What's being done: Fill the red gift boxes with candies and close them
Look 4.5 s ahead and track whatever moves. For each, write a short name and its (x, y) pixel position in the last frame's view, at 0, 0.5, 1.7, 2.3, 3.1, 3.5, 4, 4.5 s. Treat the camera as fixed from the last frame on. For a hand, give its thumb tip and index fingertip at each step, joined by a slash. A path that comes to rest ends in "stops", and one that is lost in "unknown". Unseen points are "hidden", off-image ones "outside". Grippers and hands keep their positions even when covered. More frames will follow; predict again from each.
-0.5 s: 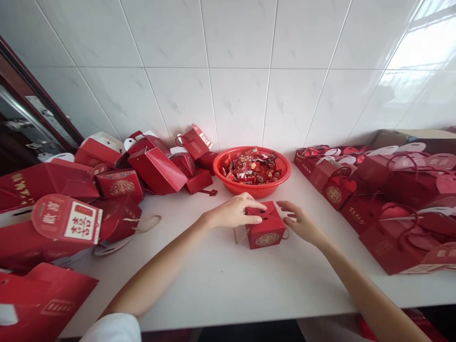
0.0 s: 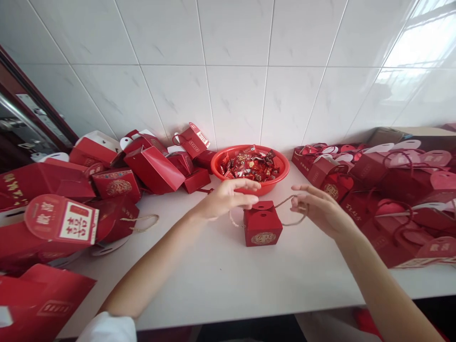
small red gift box with gold emblem and twine handles: (262, 224) (266, 230) (344, 206) (327, 206) (315, 230) outside outside outside
left hand: (258, 200)/(261, 189) (278, 220)/(280, 174) (340, 254)/(306, 186) (346, 241)/(316, 197) (297, 218)/(303, 214) (304, 233)/(309, 230) (278, 230)/(284, 228) (268, 229)/(272, 229)
right hand: (298, 194)/(293, 190) (262, 204)/(266, 195) outside (320, 217)/(325, 208) (328, 215)/(321, 228) outside unknown

